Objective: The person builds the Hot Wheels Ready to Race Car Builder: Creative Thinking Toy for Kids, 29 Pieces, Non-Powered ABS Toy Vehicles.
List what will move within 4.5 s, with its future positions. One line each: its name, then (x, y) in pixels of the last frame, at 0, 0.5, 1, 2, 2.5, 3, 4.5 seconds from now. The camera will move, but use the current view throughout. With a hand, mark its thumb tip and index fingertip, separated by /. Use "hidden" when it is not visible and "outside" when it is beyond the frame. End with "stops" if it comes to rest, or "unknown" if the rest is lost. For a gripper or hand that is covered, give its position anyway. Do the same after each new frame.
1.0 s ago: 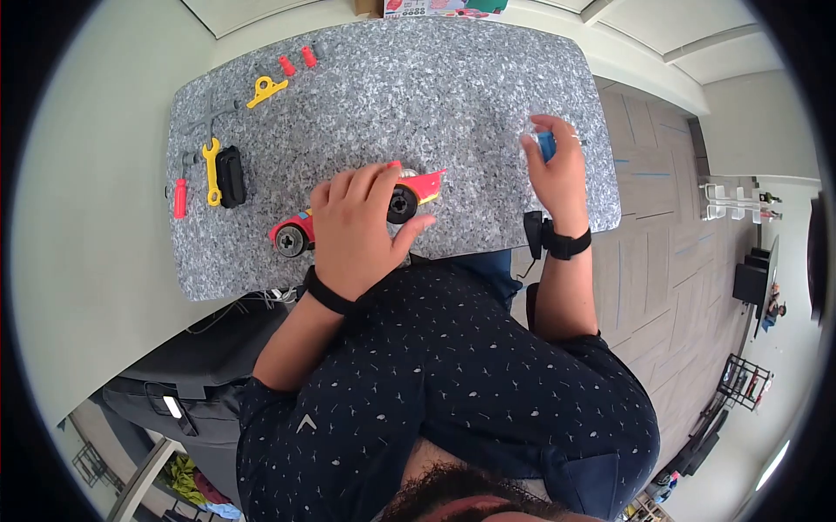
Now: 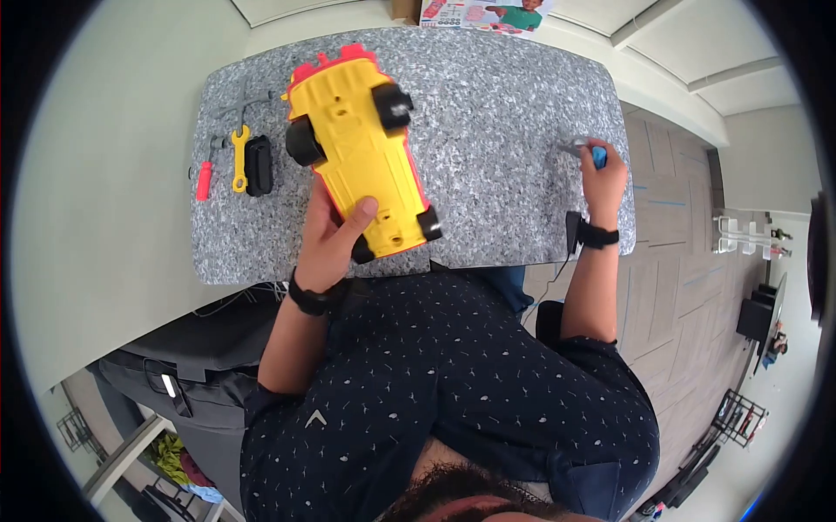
blue-handled toy screwdriver: (598, 157) (473, 204) (552, 180) (597, 168) (596, 161) (472, 209) (471, 211)
silver bumper piece with ring tab: (572, 149) (423, 222) (416, 216) (419, 218) (419, 224) (419, 230) hidden
gray plastic screw: hidden (601, 167) (601, 167) hidden hidden (438, 214) (414, 210)
right hand: (582, 149)/(589, 140) (432, 216)/(453, 194) (525, 174)/(545, 153) (582, 168)/(598, 152) (585, 163)/(593, 151) (444, 223)/(426, 208) (463, 220)/(486, 193)

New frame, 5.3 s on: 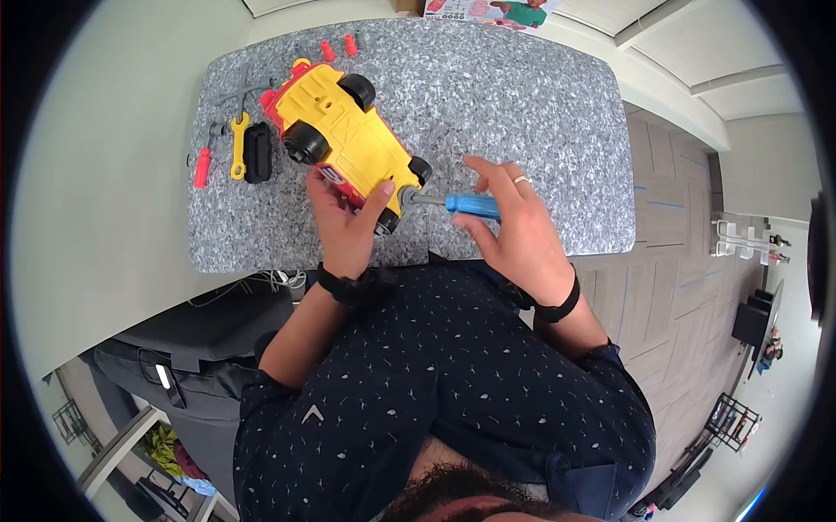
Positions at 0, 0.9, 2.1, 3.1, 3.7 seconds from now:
red and yellow toy race car: (346, 145) (344, 143) (411, 129) (412, 104) (412, 104)
blue-handled toy screwdriver: (461, 204) (455, 204) (523, 153) (493, 130) (490, 132)
left hand: (387, 185)/(336, 153) (384, 181)/(336, 151) (376, 150)/(392, 118) (355, 147)/(333, 100) (274, 174)/(248, 157)
right hand: (459, 214)/(475, 167) (451, 217)/(465, 170) (495, 143)/(490, 137) (487, 136)/(501, 119) (490, 133)/(505, 116)

